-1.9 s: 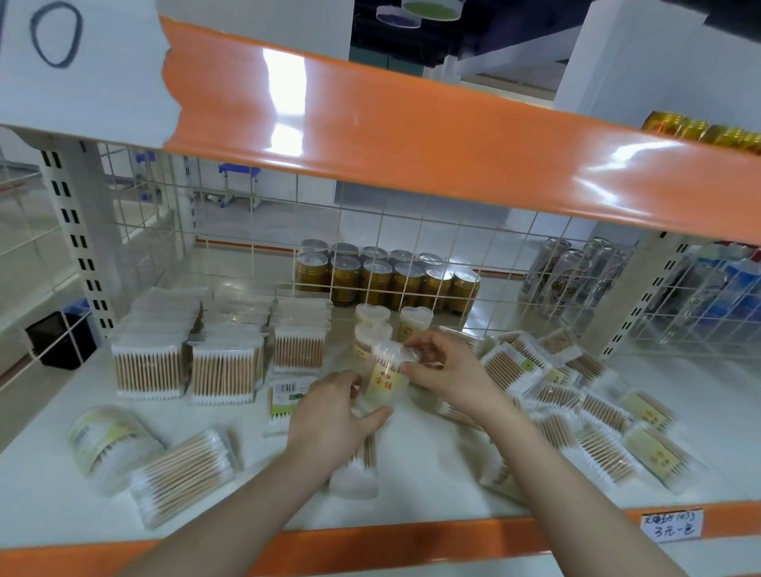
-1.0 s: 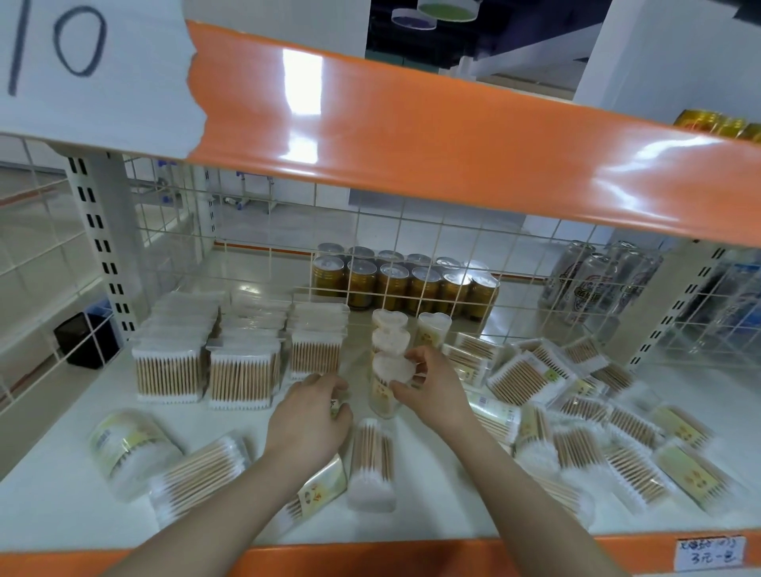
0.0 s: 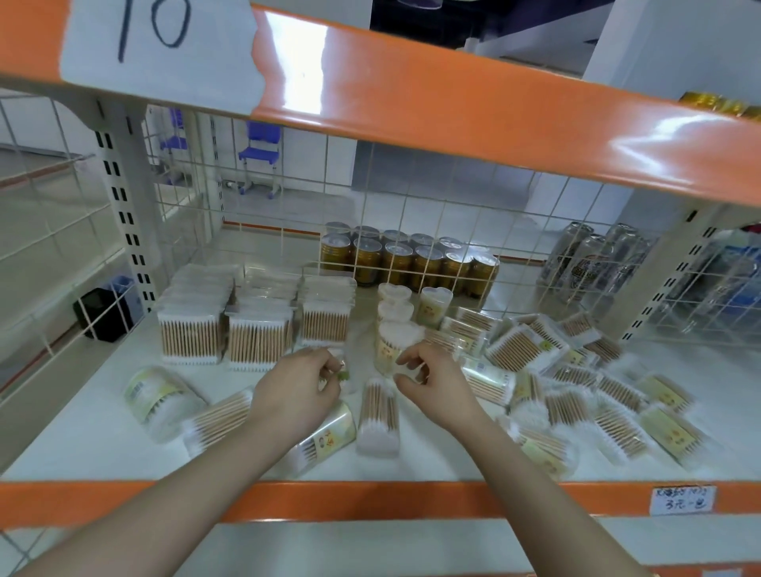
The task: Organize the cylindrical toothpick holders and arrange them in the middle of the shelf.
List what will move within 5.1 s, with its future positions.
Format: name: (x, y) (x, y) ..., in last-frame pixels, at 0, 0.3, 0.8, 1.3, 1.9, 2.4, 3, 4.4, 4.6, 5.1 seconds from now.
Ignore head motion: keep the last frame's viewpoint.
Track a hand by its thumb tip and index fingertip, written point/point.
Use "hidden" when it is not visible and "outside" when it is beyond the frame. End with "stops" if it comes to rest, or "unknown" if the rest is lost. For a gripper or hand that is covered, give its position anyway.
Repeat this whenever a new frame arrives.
clear heart-shaped holder with yellow label: (379, 418) (379, 418) (379, 418) (415, 404) (436, 392) (423, 358) (414, 345) (418, 369) (431, 377) (441, 383)
left hand: (333, 367)/(341, 357) (325, 375)/(332, 359) (325, 399)/(332, 373) (337, 404)/(344, 381) (405, 409)/(386, 363) (427, 392)/(404, 339) (417, 372)/(402, 351) (387, 388)/(380, 350) (372, 382)/(374, 358) (366, 383)/(372, 367)
right hand: (393, 374)/(395, 361) (372, 404)/(383, 381) (364, 429)/(387, 390) (416, 416)/(432, 386) (447, 359)/(448, 361) (427, 313)/(433, 335) (426, 301)/(421, 313) (426, 346)/(431, 331) (433, 363)/(439, 347) (440, 377)/(451, 352)

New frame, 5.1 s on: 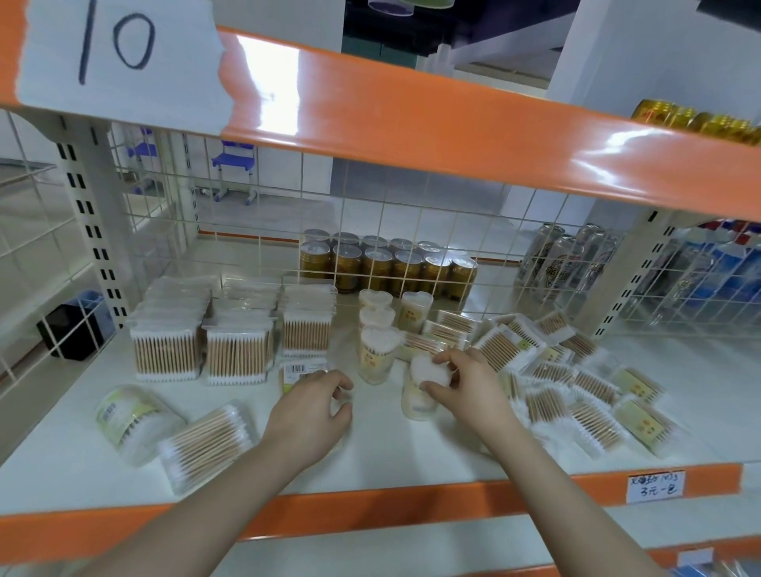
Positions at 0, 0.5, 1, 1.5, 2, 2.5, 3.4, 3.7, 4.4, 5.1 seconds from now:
clear heart-shaped holder with yellow label: (423, 387) (403, 397) (379, 384) (373, 382) stops
flat cotton swab packet with green label: (301, 375) (301, 375) (301, 375) (301, 375) (302, 378) (304, 372) (311, 345) (308, 334) stops
left hand: (350, 391)/(355, 374) (341, 392)/(346, 372) (339, 407)/(335, 382) (290, 386)/(294, 364) (289, 400)/(299, 371) (289, 389)/(304, 367) (288, 377)/(287, 353) (287, 321)/(293, 300) (279, 365)/(289, 338) (271, 363)/(285, 332)
right hand: (422, 381)/(432, 355) (406, 398)/(411, 373) (376, 385)/(388, 357) (375, 360)/(378, 333) (365, 350)/(364, 331) (365, 345)/(363, 330) (354, 337)/(351, 323) (358, 334)/(354, 323) stops

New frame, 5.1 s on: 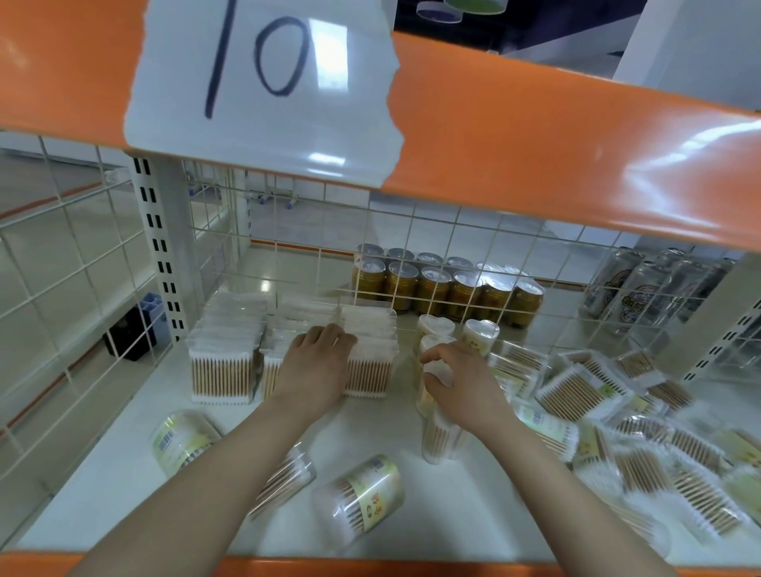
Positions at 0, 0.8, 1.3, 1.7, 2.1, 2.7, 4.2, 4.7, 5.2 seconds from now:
clear heart-shaped holder with yellow label: (360, 497) (360, 497) (360, 497) (356, 503) (375, 496) (375, 466) (461, 415) (493, 421) (527, 434)
left hand: (326, 393)/(342, 360) (328, 397)/(330, 388) (288, 436)/(296, 421) (270, 445)/(280, 429) (289, 446)/(297, 430) (287, 448)/(296, 429) (483, 454)/(449, 408) (523, 460)/(470, 396) (551, 478)/(501, 411)
right hand: (426, 368)/(418, 353) (414, 413)/(399, 391) (370, 485)/(352, 443) (354, 513)/(335, 459) (363, 503)/(365, 454) (355, 481)/(357, 401) (491, 370)/(476, 371) (529, 377)/(515, 374) (558, 391)/(555, 395)

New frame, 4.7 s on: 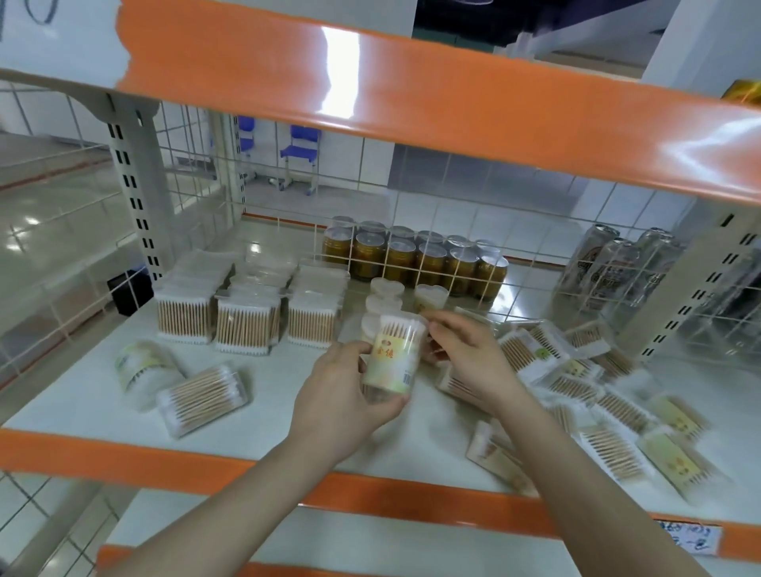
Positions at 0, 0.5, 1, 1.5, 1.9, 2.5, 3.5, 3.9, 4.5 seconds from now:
clear heart-shaped holder with yellow label: (394, 356) (426, 370) (442, 373) (487, 347) (511, 331) (540, 336) (552, 335) (550, 336) (566, 331)
clear heart-shaped holder with yellow label: (421, 346) (421, 346) (421, 346) (421, 346) (437, 346) (437, 347) (433, 345) (431, 344) (445, 349)
flat cotton swab packet with green label: (461, 387) (461, 387) (461, 387) (461, 387) (461, 387) (461, 387) (477, 391) (474, 390) (496, 399)
left hand: (411, 387)/(376, 334) (439, 406)/(405, 349) (455, 406)/(425, 343) (421, 351)/(417, 327) (432, 327)/(439, 316) (460, 340)/(448, 317) (469, 341)/(457, 318) (462, 336)/(452, 316) (480, 342)/(454, 318)
right hand: (430, 319)/(413, 315) (453, 332)/(445, 333) (452, 348)/(459, 341) (497, 325)/(500, 304) (522, 306)/(529, 289) (546, 319)/(553, 295) (550, 322)/(563, 297) (548, 322)/(561, 296) (562, 321)/(572, 295)

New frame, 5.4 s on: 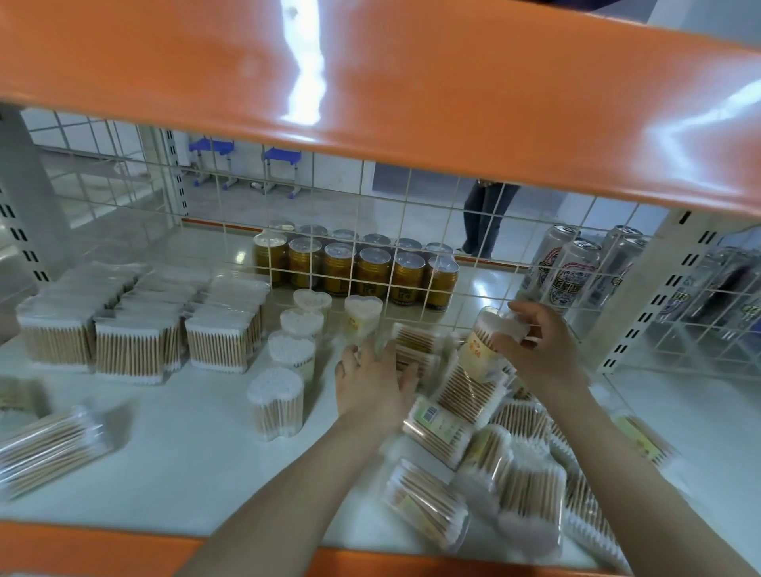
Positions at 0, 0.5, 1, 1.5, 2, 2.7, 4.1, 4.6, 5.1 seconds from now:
clear heart-shaped holder with yellow label: (489, 344) (467, 340) (451, 336) (454, 338) (455, 341) (458, 340) (426, 334) (376, 325) (348, 324)
clear heart-shaped holder with yellow label: (361, 318) (362, 321) (361, 322) (367, 312) (379, 332) (367, 336) (356, 319) (339, 310) (339, 310)
left hand: (411, 358)/(393, 335) (360, 308)/(355, 282) (368, 315)/(352, 302) (378, 306)/(364, 294) (385, 301)/(387, 306) (373, 305)/(381, 307) (361, 313)/(367, 299) (303, 299)/(321, 288) (300, 328)/(308, 316)
right hand: (489, 331)/(506, 299) (470, 326)/(483, 297) (453, 326)/(461, 302) (455, 328)/(465, 305) (458, 326)/(465, 303) (461, 325)/(468, 301) (439, 309)/(442, 301) (384, 293)/(390, 292) (351, 307)/(365, 285)

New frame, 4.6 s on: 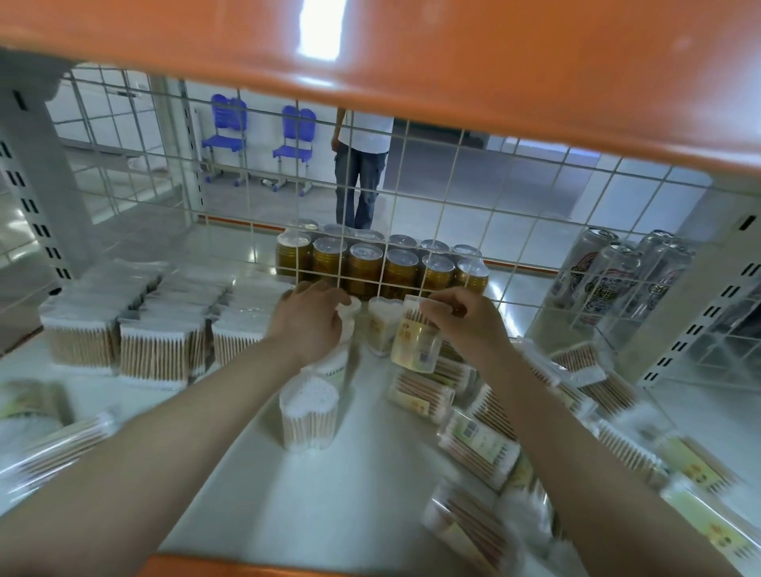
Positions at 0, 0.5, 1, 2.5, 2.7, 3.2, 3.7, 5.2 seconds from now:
clear heart-shaped holder with yellow label: (417, 334) (385, 332) (382, 340) (380, 351) stops
clear heart-shaped holder with yellow label: (421, 396) (421, 396) (421, 396) (397, 398) (391, 407) (396, 411) (424, 401) (408, 402)
left hand: (334, 303)/(351, 291) (331, 334)/(338, 321) (329, 340)/(331, 335) (335, 403)/(326, 408) (338, 405)/(330, 407) (321, 431)/(336, 404) (404, 451)/(388, 366) (426, 460)/(368, 429)
right hand: (422, 299)/(426, 298) (385, 313)/(398, 289) (373, 335)/(398, 302) (410, 417)/(395, 384) (399, 429)/(385, 381) (395, 420)/(399, 381) (425, 371)/(431, 350) (420, 357)/(411, 358)

